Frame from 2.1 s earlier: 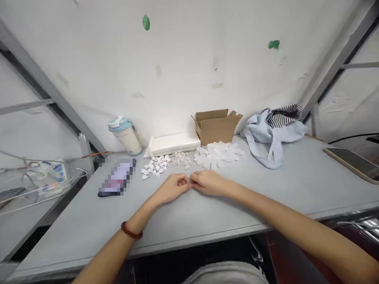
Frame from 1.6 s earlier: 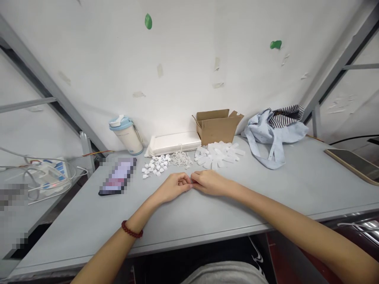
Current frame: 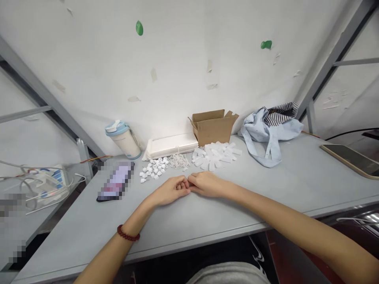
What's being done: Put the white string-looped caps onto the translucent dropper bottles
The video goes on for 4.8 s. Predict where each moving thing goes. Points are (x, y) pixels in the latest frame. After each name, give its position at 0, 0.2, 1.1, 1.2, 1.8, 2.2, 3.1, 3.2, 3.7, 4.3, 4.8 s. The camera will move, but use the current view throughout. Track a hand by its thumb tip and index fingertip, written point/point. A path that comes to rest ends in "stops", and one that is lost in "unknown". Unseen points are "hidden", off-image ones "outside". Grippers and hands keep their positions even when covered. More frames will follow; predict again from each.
translucent dropper bottle: hidden hidden hidden hidden (194, 158) (194, 159) (194, 158) (193, 159) (191, 163) stops
white string-looped cap: hidden hidden hidden hidden (176, 157) (178, 160) (182, 160) (182, 160) (186, 163) stops
left hand: (192, 191)/(187, 191) (193, 193)/(188, 191) (186, 159)/(184, 153) (186, 160)/(183, 153) (175, 158)/(177, 158) (179, 160)/(179, 160) (182, 160)/(181, 158) (182, 160)/(182, 159) (187, 164)/(186, 163) (189, 167)/(189, 166) (191, 169)/(191, 168)
right hand: (188, 189)/(191, 187) (187, 189)/(191, 187) (197, 164)/(195, 164) (198, 164)/(196, 162) (202, 164)/(195, 162) (204, 165)/(196, 166) (195, 155)/(200, 155) (195, 155)/(199, 156) (192, 161)/(197, 161) (190, 169)/(193, 166) (190, 170)/(190, 166)

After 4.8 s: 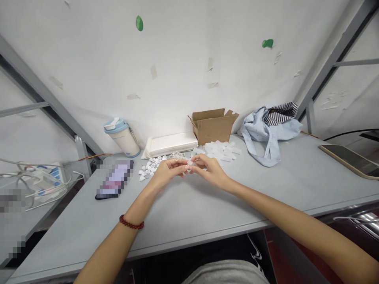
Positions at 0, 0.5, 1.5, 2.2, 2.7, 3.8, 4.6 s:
translucent dropper bottle: (191, 164) (194, 168) (166, 183) (164, 186) (163, 186) hidden hidden
white string-looped cap: (188, 163) (192, 160) (168, 177) (166, 179) (165, 179) hidden hidden
left hand: (191, 167)/(191, 166) (196, 175)/(196, 163) (170, 195)/(173, 180) (164, 197)/(169, 183) (165, 197)/(169, 183) (181, 168)/(182, 166) (181, 166)/(183, 167)
right hand: (190, 168)/(191, 164) (192, 159)/(190, 164) (190, 167)/(190, 170) (191, 166)/(193, 170) (192, 166)/(192, 170) (189, 172)/(182, 162) (187, 177)/(180, 168)

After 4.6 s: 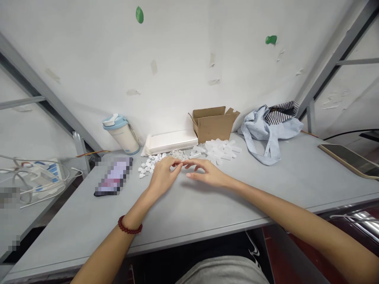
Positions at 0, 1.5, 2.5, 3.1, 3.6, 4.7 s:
translucent dropper bottle: (187, 165) (189, 165) (192, 165) (191, 167) (177, 171) (167, 184)
white string-looped cap: (182, 163) (184, 163) (189, 157) (190, 161) (177, 164) (167, 176)
left hand: (181, 163)/(183, 165) (183, 164)/(186, 166) (196, 172)/(192, 154) (190, 174)/(190, 155) (178, 179)/(181, 164) (167, 194)/(168, 177)
right hand: (187, 175)/(180, 165) (191, 169)/(185, 161) (191, 161)/(187, 161) (188, 164)/(193, 163) (187, 165)/(188, 165) (191, 162)/(192, 163)

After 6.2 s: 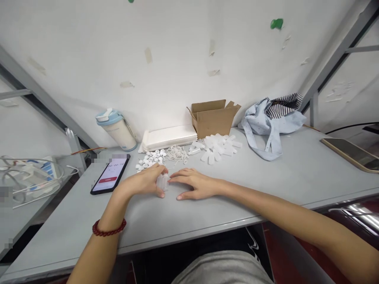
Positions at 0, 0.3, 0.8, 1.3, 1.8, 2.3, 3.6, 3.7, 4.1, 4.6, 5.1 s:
translucent dropper bottle: hidden hidden hidden (193, 147) (187, 157) (189, 159) stops
white string-looped cap: hidden hidden hidden (179, 157) (182, 154) (186, 157) (187, 155) (186, 156) (186, 156) (186, 155) (190, 152)
left hand: (165, 193)/(167, 176) (168, 185)/(166, 172) (182, 167)/(189, 166) (179, 159)/(182, 161) (182, 160)/(185, 154) (184, 162)/(191, 159) (187, 158)/(187, 158) (187, 158)/(188, 158) (188, 158)/(187, 158) (187, 159)/(187, 156) (186, 162)/(193, 155)
right hand: (178, 201)/(168, 183) (189, 176)/(179, 168) (199, 157)/(191, 153) (197, 157)/(189, 155) (191, 162)/(183, 155) (192, 164)/(183, 157) (190, 166)/(181, 154) (190, 165)/(180, 154) (190, 165)/(180, 155) (188, 161)/(186, 155) (189, 158)/(188, 154)

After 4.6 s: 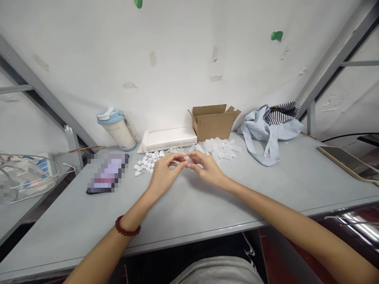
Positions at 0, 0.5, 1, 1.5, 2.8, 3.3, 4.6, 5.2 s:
translucent dropper bottle: hidden hidden hidden hidden hidden (148, 186) (150, 187) (179, 166)
translucent dropper bottle: (188, 160) (191, 160) (190, 163) (186, 166) (170, 184) stops
white string-looped cap: (185, 158) (189, 154) (187, 157) (185, 159) (170, 176) stops
left hand: (187, 162)/(187, 159) (185, 164)/(192, 158) (184, 163)/(188, 161) (188, 173)/(189, 161) (170, 192)/(172, 180) (155, 176)/(151, 168) (155, 180)/(155, 179) (177, 165)/(177, 159)
right hand: (188, 164)/(185, 158) (188, 161)/(188, 156) (188, 160)/(189, 158) (185, 165)/(184, 162) (181, 186)/(174, 180) (181, 187)/(174, 179) (179, 191)/(172, 182) (180, 173)/(177, 161)

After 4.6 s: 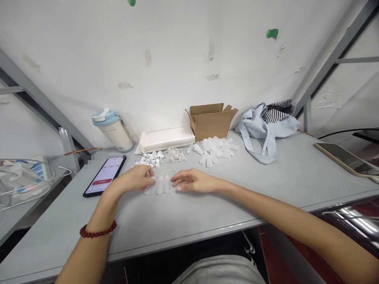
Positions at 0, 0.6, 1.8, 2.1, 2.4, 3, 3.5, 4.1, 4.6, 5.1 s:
translucent dropper bottle: (148, 189) (177, 167) (184, 166) (175, 167) (152, 179) (153, 187) stops
white string-looped cap: hidden (174, 159) hidden hidden (155, 172) hidden hidden hidden (155, 178) (155, 178)
left hand: (154, 181)/(153, 180) (175, 165)/(174, 159) (185, 173)/(191, 160) (178, 171)/(179, 159) (150, 185)/(155, 174) (153, 193)/(155, 184) (153, 195)/(156, 183) (155, 191)/(153, 183) (157, 170)/(152, 174) (158, 163)/(157, 167)
right hand: (177, 192)/(170, 182) (178, 173)/(175, 161) (181, 169)/(182, 160) (179, 170)/(178, 160) (179, 169)/(178, 162) (179, 177)/(178, 169) (177, 188)/(173, 175) (184, 171)/(180, 163) (190, 167)/(184, 162) (189, 168)/(183, 163)

